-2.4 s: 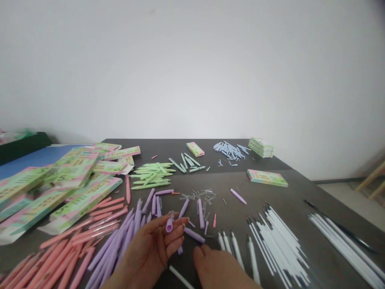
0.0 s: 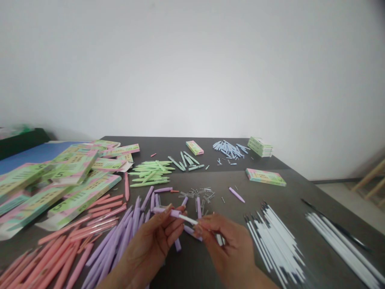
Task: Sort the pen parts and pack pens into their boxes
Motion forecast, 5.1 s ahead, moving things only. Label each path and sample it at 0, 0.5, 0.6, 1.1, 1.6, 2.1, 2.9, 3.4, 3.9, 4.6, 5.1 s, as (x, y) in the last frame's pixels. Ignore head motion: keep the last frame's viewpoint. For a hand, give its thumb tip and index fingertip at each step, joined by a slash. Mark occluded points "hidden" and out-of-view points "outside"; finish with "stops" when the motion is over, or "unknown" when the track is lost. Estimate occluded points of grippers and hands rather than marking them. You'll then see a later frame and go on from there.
purple pen barrel with clip: (168, 212) (165, 209) (165, 211) (164, 213) (166, 213) (168, 215) (174, 220) (168, 211) (156, 201) (172, 213) (173, 212)
white pen refill: (188, 220) (192, 211) (191, 213) (190, 213) (187, 220) (197, 227) (194, 225) (197, 218) (192, 210) (195, 215) (199, 206)
left hand: (172, 212)/(174, 208) (172, 212)/(171, 206) (172, 212)/(170, 207) (174, 211)/(172, 210) (172, 208)/(175, 213) (170, 207)/(173, 212) (175, 215)/(177, 214) (171, 214)/(172, 208) (159, 204)/(161, 199) (184, 217)/(183, 213) (174, 212)/(179, 211)
right hand: (202, 228)/(198, 232) (206, 218)/(201, 222) (207, 218)/(200, 220) (207, 216)/(199, 219) (202, 227)/(196, 226) (213, 238)/(205, 239) (202, 236)/(193, 235) (208, 222)/(201, 224) (198, 220)/(199, 232) (193, 218)/(187, 220) (198, 213)/(194, 218)

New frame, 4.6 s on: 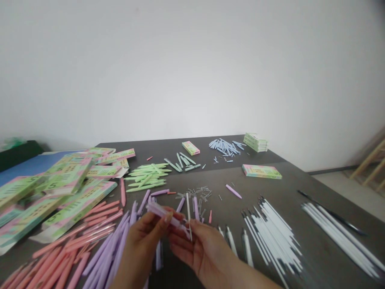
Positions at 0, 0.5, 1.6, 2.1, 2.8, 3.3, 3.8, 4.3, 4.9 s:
purple pen barrel with clip: (165, 215) (168, 214) (207, 251) (213, 260) (212, 246) (167, 215) (173, 220) (171, 219) (170, 219)
white pen refill: (189, 215) (191, 206) (220, 181) (219, 180) (209, 189) (203, 201) (200, 202) (205, 200) (205, 201)
left hand: (177, 218)/(175, 214) (169, 214)/(173, 212) (209, 260)/(211, 240) (204, 262)/(216, 243) (201, 250)/(209, 252) (184, 220)/(186, 223) (187, 226)/(188, 236) (186, 225)/(189, 229) (185, 224)/(188, 228)
right hand: (187, 218)/(181, 221) (190, 213)/(188, 218) (212, 185)/(212, 188) (211, 186)/(210, 189) (204, 197)/(204, 198) (200, 210)/(198, 211) (197, 211)/(195, 210) stops

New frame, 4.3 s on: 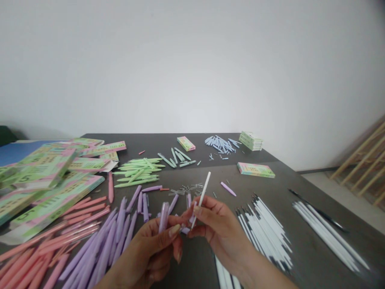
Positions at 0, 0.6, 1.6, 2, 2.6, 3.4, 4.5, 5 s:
purple pen barrel with clip: (163, 219) (162, 220) (159, 219) (159, 218) (156, 216) (152, 218) (152, 222) (153, 224)
small purple pen plunger: (192, 218) (187, 216) (184, 221) stops
right hand: (195, 210)/(191, 208) (193, 210)/(190, 210) (190, 215)/(189, 215) (190, 215)/(188, 216) (188, 219)/(187, 219) (189, 218)/(188, 222) stops

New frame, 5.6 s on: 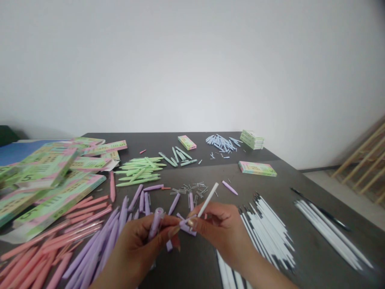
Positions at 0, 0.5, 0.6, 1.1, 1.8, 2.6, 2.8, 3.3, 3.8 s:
purple pen barrel with clip: (155, 224) (160, 234) (161, 234) (167, 247) (165, 245) (153, 232) (152, 229) (155, 221) (158, 217)
left hand: (180, 226)/(183, 238) (177, 232)/(181, 234) (176, 232)/(181, 235) (160, 242)/(179, 225) (161, 241)/(177, 224) (176, 231)/(179, 240) (175, 228)/(179, 237) (178, 223)/(181, 230) (179, 220)/(181, 224)

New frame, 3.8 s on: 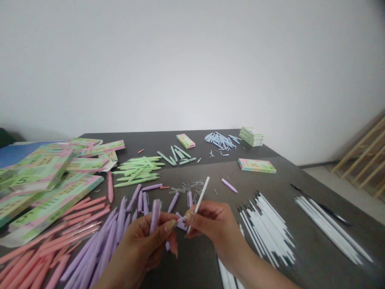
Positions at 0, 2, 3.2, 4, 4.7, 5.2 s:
purple pen barrel with clip: (155, 217) hidden (170, 272) stops
white pen refill: (199, 204) (187, 265) stops
small purple pen plunger: (181, 220) (183, 286) stops
purple pen barrel with clip: hidden (164, 231) (166, 240) (154, 228) stops
left hand: (177, 220)/(179, 223) (176, 252)/(171, 275) (163, 230)/(170, 231) (148, 214)/(152, 216) (93, 251)/(75, 266) outside
right hand: (187, 215)/(185, 222) (203, 240)/(202, 240) (207, 223)/(201, 219) (191, 216)/(186, 212) (186, 232)/(187, 231) (185, 228)/(180, 218)

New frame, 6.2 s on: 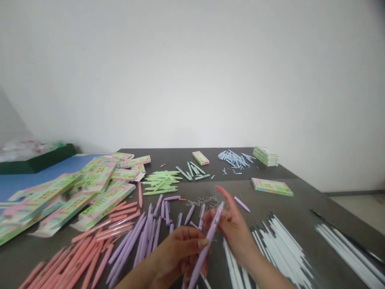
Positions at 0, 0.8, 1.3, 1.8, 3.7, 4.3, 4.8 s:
assembled purple pen: (206, 245) (208, 243) (236, 223) (230, 231) (236, 220) (241, 209) (232, 185)
assembled purple pen: hidden hidden hidden hidden (207, 225) (208, 227) (217, 188)
left hand: (208, 237)/(206, 252) (211, 247)/(213, 251) (151, 236)/(136, 249) (147, 246)/(141, 262) unknown
right hand: (216, 211)/(216, 190) (209, 216)/(210, 203) (226, 197)/(223, 190) (215, 208)/(210, 202) (224, 199)/(219, 193) (226, 222)/(225, 218) (229, 188)/(229, 184)

